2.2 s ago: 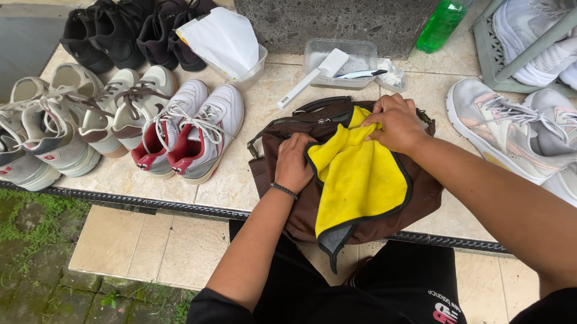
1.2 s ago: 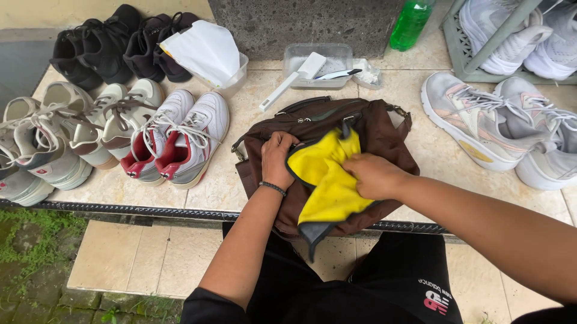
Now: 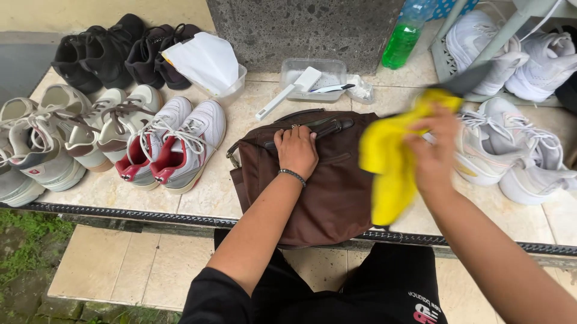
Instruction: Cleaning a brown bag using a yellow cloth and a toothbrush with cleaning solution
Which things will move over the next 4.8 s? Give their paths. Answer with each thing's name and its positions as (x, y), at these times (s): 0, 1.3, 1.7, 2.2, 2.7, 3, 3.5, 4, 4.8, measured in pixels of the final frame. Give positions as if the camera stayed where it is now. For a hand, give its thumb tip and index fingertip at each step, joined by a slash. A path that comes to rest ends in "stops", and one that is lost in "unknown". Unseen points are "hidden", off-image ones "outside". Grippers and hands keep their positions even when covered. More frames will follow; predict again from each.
yellow and grey cloth: (401, 153) (368, 161) (366, 159) (364, 159) (362, 157) (378, 153) (384, 155) (405, 185) (380, 175)
left hand: (314, 134)/(308, 137) (304, 133)/(302, 136) (301, 133)/(301, 138) (301, 133)/(301, 138) (300, 133)/(301, 137) (298, 131)/(298, 136) (308, 132)/(301, 136) stops
right hand: (409, 132)/(414, 127) (348, 119)/(360, 106) (358, 117)/(366, 114) (359, 113)/(364, 115) (342, 149)/(358, 122) (382, 119)/(387, 110) (339, 165)/(343, 168) (398, 183)/(419, 190) (364, 133)/(372, 134)

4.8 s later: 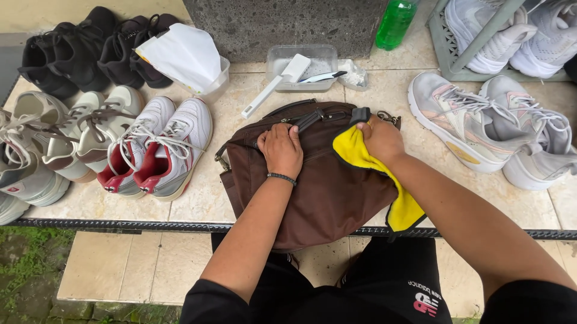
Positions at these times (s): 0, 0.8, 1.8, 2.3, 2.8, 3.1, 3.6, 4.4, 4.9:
yellow and grey cloth: (379, 167) (396, 149) (414, 190) (420, 192) (448, 169) (402, 157) (394, 164) (400, 171) (412, 198)
left hand: (296, 127)/(290, 131) (294, 125)/(290, 130) (359, 113)/(354, 107) (370, 105)/(361, 106) (344, 95)/(346, 105) (355, 102)/(355, 113) (357, 109)/(360, 121) (337, 111)/(340, 122) (340, 108)/(343, 118)
right hand: (360, 123)/(368, 123) (395, 106)/(410, 115) (394, 175)/(393, 163) (397, 182)/(393, 172) (487, 173)/(481, 162) (384, 140)/(373, 140) (365, 143)/(367, 133) (372, 158)/(361, 138) (400, 194)/(400, 170)

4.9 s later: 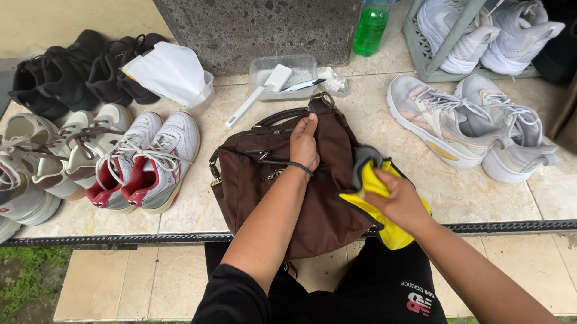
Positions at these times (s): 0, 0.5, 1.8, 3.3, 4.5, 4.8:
yellow and grey cloth: (383, 198) (373, 190) (381, 217) (383, 212) (397, 222) (422, 198)
left hand: (313, 115)/(317, 124) (313, 116)/(317, 126) (310, 117)/(313, 128) (322, 119)/(325, 119) (327, 122)/(317, 115) (371, 231)/(361, 204)
right hand: (371, 194)/(371, 172) (352, 159)/(347, 147) (355, 190)/(353, 184) (357, 182)/(354, 169) (416, 188)/(408, 196) (464, 196)/(452, 179)

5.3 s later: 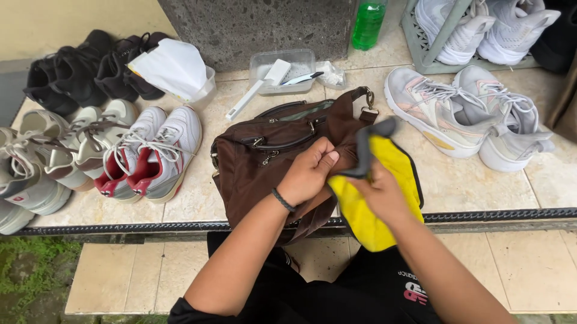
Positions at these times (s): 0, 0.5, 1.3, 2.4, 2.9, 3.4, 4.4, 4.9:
brown bag: (287, 169) (289, 167) (299, 172) (289, 178) (287, 192) (307, 210) (309, 171) (306, 165)
yellow and grey cloth: (379, 189) (360, 197) (347, 150) (314, 170) (315, 176) (307, 210) (353, 226) (321, 239)
left hand: (334, 154)/(333, 158) (347, 172)/(349, 167) (246, 164)/(245, 151) (220, 141)/(220, 133) (278, 126)/(276, 111) (308, 132)/(303, 117) (271, 95)/(256, 79) (289, 97)/(267, 89)
right hand: (351, 180)/(354, 160) (370, 166)/(377, 153) (419, 105)/(396, 99) (332, 144)/(330, 138) (328, 150)/(329, 140) (309, 157)/(312, 141) (378, 196)/(374, 183) (339, 192)/(332, 163)

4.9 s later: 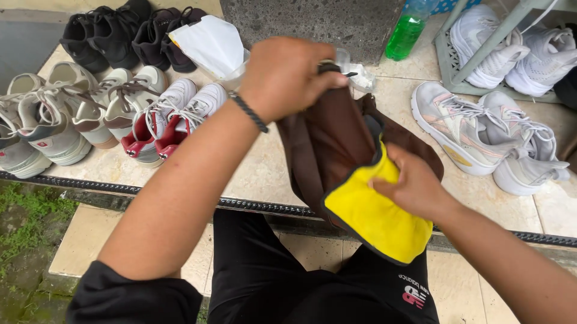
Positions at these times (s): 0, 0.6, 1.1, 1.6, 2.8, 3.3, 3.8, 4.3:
brown bag: (347, 148) (335, 165) (333, 164) (348, 163) (345, 161) (349, 162) (344, 161) (342, 158)
yellow and grey cloth: (379, 207) (452, 171) (388, 180) (373, 144) stops
left hand: (345, 81)/(325, 70) (274, 108)/(260, 102) (272, 114)/(263, 107) (340, 86)/(326, 60) (295, 102)/(285, 118) (310, 105)/(298, 123) (303, 108)/(296, 128) (295, 113)/(283, 122)
right hand: (368, 182)/(364, 154) (500, 153)/(492, 119) (388, 157)/(387, 146) (353, 144)/(348, 135) (362, 172)/(355, 151) (320, 191)/(310, 157) (340, 212)/(339, 210) (355, 192)/(348, 187)

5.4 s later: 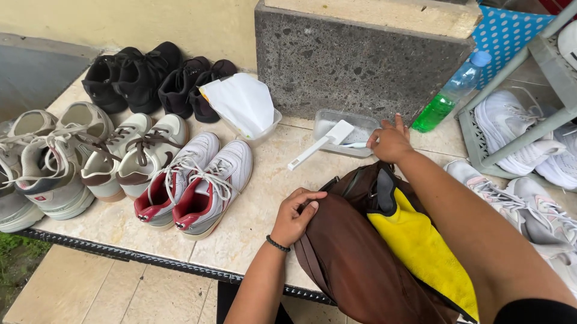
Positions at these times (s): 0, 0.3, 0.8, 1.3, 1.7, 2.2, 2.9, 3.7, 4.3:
toothbrush: (359, 145) (365, 143) (350, 139) (377, 140) (376, 146) (377, 143) (371, 146) (385, 133) (383, 140)
right hand: (371, 143)/(369, 146) (382, 132)/(384, 139) (364, 142)/(366, 137) (395, 142)/(395, 141) (393, 148)/(393, 149) (393, 146)/(394, 149) (387, 150)/(388, 153) (405, 155)/(403, 159) (401, 160)/(402, 163)

